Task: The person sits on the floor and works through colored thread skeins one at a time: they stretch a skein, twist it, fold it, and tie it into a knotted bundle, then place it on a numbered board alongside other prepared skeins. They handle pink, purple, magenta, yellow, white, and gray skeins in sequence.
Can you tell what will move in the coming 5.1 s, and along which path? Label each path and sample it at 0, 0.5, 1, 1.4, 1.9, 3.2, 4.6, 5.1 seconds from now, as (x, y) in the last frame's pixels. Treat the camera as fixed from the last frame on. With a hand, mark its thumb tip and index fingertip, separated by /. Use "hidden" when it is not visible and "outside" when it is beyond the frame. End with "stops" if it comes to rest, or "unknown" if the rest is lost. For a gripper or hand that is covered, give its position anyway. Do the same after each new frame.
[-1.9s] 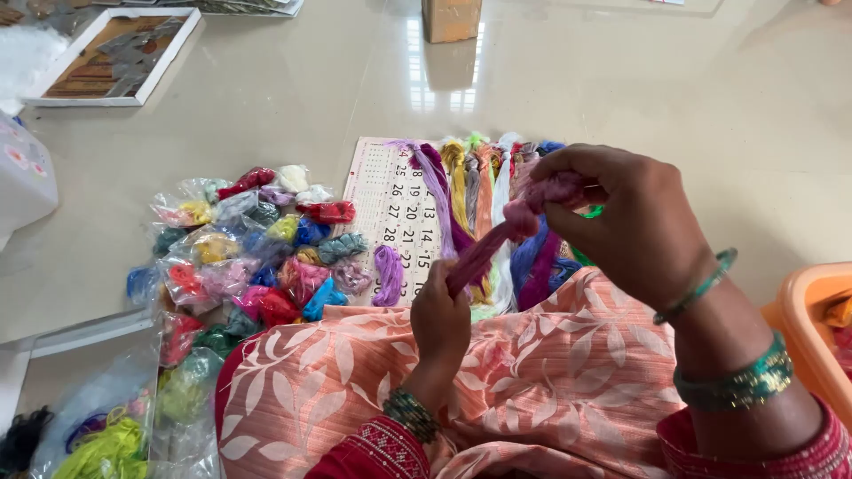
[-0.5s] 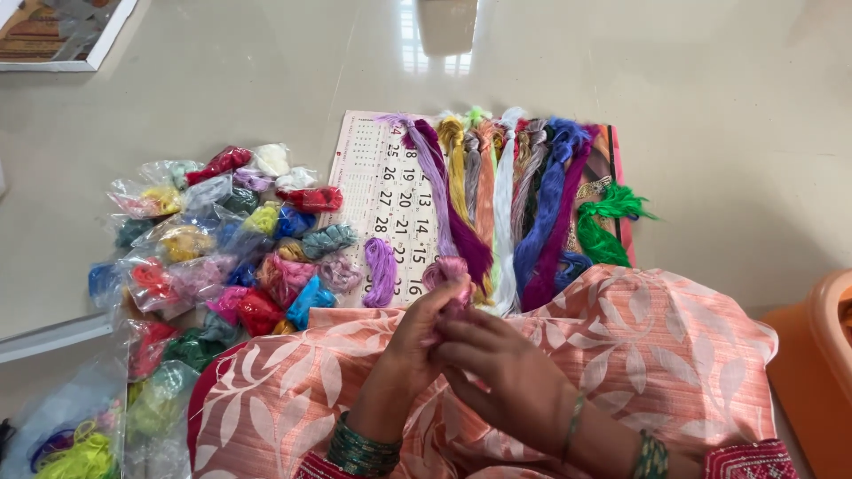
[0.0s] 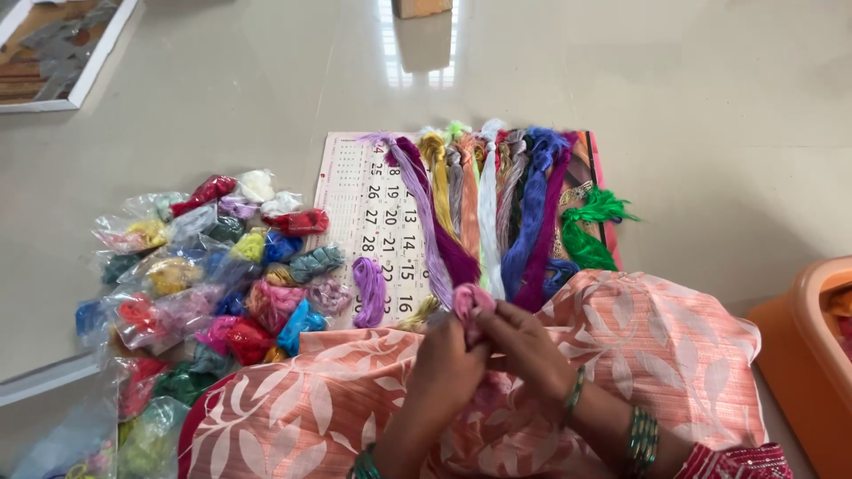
dusty pink thread skein: (470, 309) (380, 249) (378, 255) (365, 250) hidden (383, 319) stops
long lavender thread skein: (425, 217) (425, 217) (425, 217) (436, 240) (431, 254) (477, 301) (475, 215) (517, 275)
left hand: (484, 340)/(470, 331) (397, 262)/(379, 262) (397, 278)/(376, 270) (377, 243)/(347, 235) (389, 233)/(369, 235) (475, 310)/(484, 321) (466, 229)/(476, 213) (488, 302)/(435, 196)
right hand: (478, 319)/(465, 317) (512, 257)/(499, 246) (458, 255)/(450, 246) (406, 187)/(404, 175) (383, 176)/(377, 170) (483, 336)/(445, 241) (473, 191)/(496, 165) (496, 181)/(527, 153)

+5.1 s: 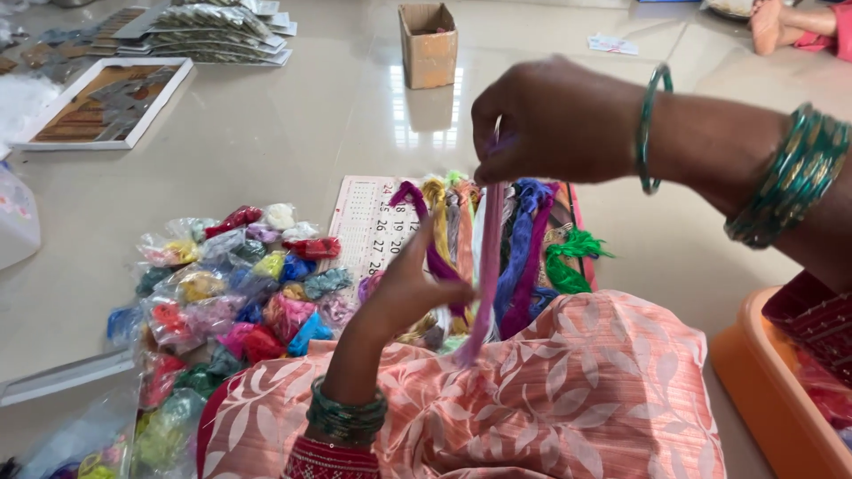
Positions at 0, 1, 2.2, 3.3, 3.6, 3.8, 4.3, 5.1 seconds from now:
long lavender thread skein: (491, 246) (487, 256) (486, 310) (486, 333) (486, 332) (489, 325) (505, 307) (501, 290)
left hand: (477, 295)/(435, 209) (531, 232)/(511, 171) (470, 276)/(508, 324) (494, 301)/(538, 321) (490, 302)/(526, 335) (489, 307)/(496, 348) (497, 302)/(502, 291) (491, 297)/(502, 310)
right hand: (477, 178)/(501, 160) (480, 196)/(492, 185) (560, 287)/(544, 279) (520, 328)/(506, 336) (513, 339)/(506, 335) (522, 341)/(508, 327) (532, 313)/(525, 304) (535, 304)/(517, 271)

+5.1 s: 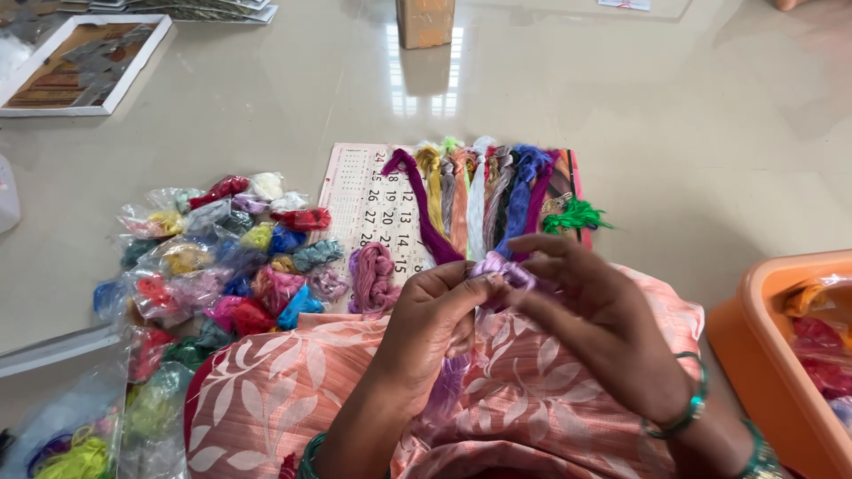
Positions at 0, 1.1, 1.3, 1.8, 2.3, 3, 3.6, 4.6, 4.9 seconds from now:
long lavender thread skein: (498, 273) (534, 278) (544, 242) (473, 249) (525, 222) (566, 243) (518, 239) (564, 237) (572, 234)
left hand: (487, 280)/(499, 293) (477, 326)/(487, 329) (435, 312)/(439, 314) (474, 310)/(453, 223) (435, 315)/(436, 314) (539, 295)/(543, 282) (465, 285)/(469, 271) (469, 276)/(466, 253) (553, 268)/(558, 279)
right hand: (534, 288)/(515, 252) (677, 218)/(632, 207) (684, 186)/(637, 175) (502, 193)/(463, 189) (622, 139)/(589, 130) (661, 157)/(620, 146) (612, 158)/(576, 150) (655, 147)/(618, 135) (670, 146)/(629, 134)

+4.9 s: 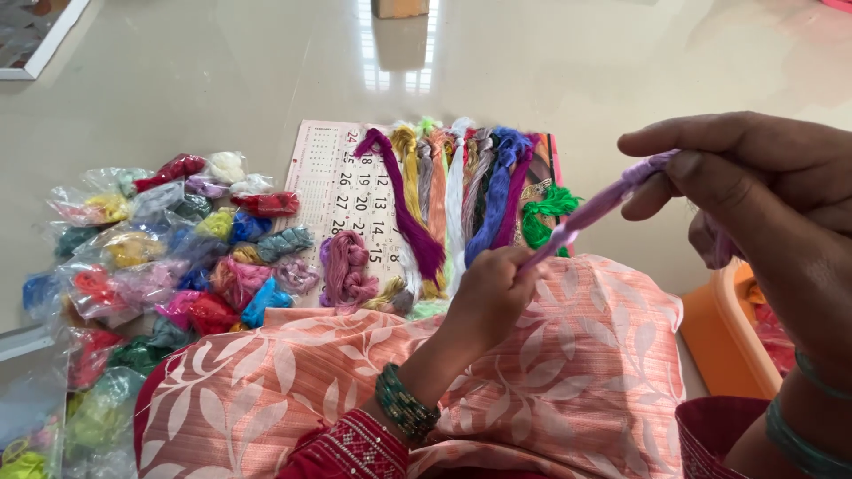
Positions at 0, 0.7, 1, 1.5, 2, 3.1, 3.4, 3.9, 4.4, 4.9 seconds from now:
long lavender thread skein: (563, 236) (558, 255) (558, 237) (575, 253) (573, 235) (563, 327) (576, 304) (587, 254) (532, 245) (467, 305)
left hand: (538, 266)/(542, 277) (568, 285)/(552, 229) (471, 283)/(470, 277) (531, 319)/(517, 213) (475, 299)/(487, 314) (452, 311)/(455, 335) (450, 305)/(453, 330) (438, 307)/(442, 335) (383, 251)/(387, 274) (402, 258)/(428, 274)
right hand: (688, 152)/(640, 134) (674, 174)/(624, 154) (713, 166)/(666, 145) (711, 179)/(654, 161) (776, 149)/(727, 138) (623, 350)/(629, 324) (659, 308)/(643, 307) (708, 209)/(681, 190) (634, 240)/(614, 228) (542, 365)/(507, 321)

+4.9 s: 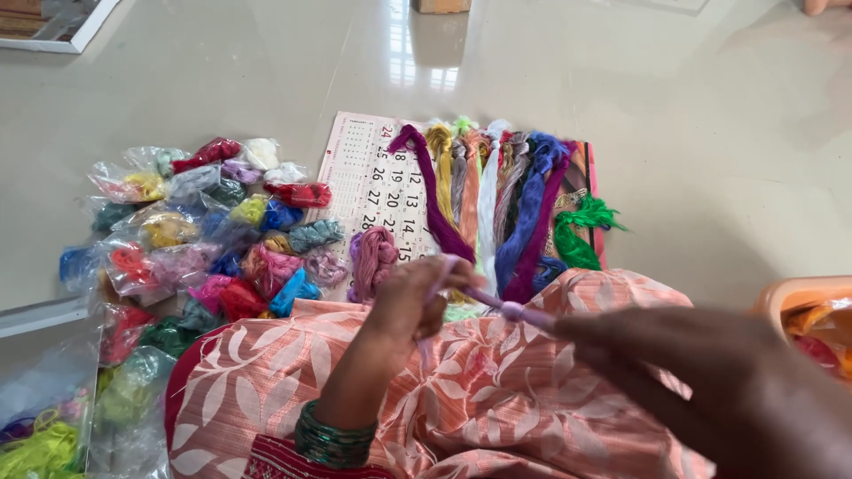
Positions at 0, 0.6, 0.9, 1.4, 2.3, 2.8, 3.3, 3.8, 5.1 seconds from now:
long lavender thread skein: (511, 310) (476, 285) (470, 277) (483, 275) (489, 284) (494, 284) (490, 269) (489, 258) (496, 261)
left hand: (441, 258)/(466, 276) (465, 269)/(496, 292) (460, 253)/(500, 275) (476, 284)/(479, 277) (483, 280)/(494, 276) (473, 275)/(486, 279) (468, 268)/(478, 273) (481, 277)/(502, 226) (485, 275)/(496, 261)
right hand: (595, 377)/(560, 331) (506, 273)/(499, 275) (502, 285)/(480, 282) (515, 277)/(505, 293) (512, 280)/(505, 274) (504, 298)/(489, 286) (519, 283)/(512, 247) (562, 252)/(541, 246) (628, 227)/(611, 211)

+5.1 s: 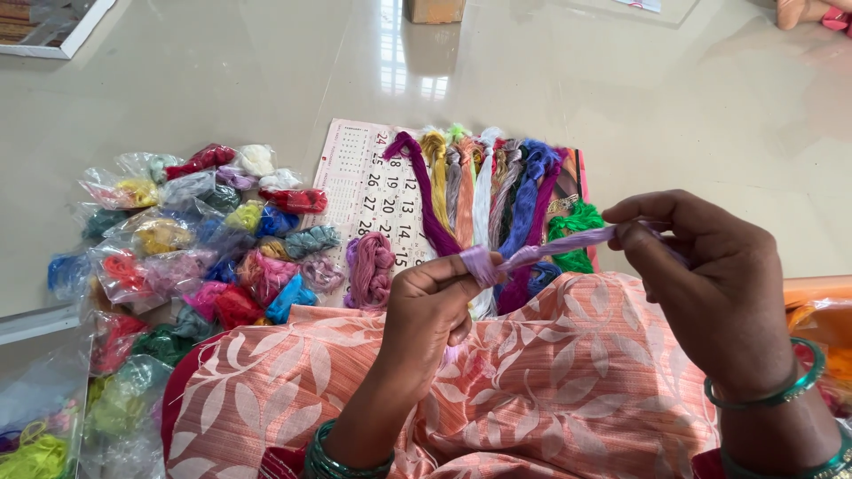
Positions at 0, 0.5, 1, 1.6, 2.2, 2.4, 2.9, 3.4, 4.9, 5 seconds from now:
long lavender thread skein: (499, 263) (501, 272) (503, 276) (529, 282) (515, 266) (510, 266) (507, 262) (521, 291) (582, 247) (583, 248)
left hand: (488, 277)/(498, 264) (475, 280)/(490, 266) (484, 282)/(496, 274) (492, 308)/(518, 294) (497, 285)/(505, 271) (481, 288)/(501, 265) (465, 279)/(498, 263) (489, 289)/(519, 295) (490, 298)/(501, 324) (481, 287)/(490, 314)
right hand: (630, 229)/(612, 214) (587, 256)/(574, 239) (612, 244)/(600, 233) (658, 222)/(645, 210) (671, 218)/(656, 204) (626, 240)/(611, 220) (658, 225)/(628, 206) (543, 288)/(507, 279) (716, 181)/(710, 163) (712, 190)/(709, 173)

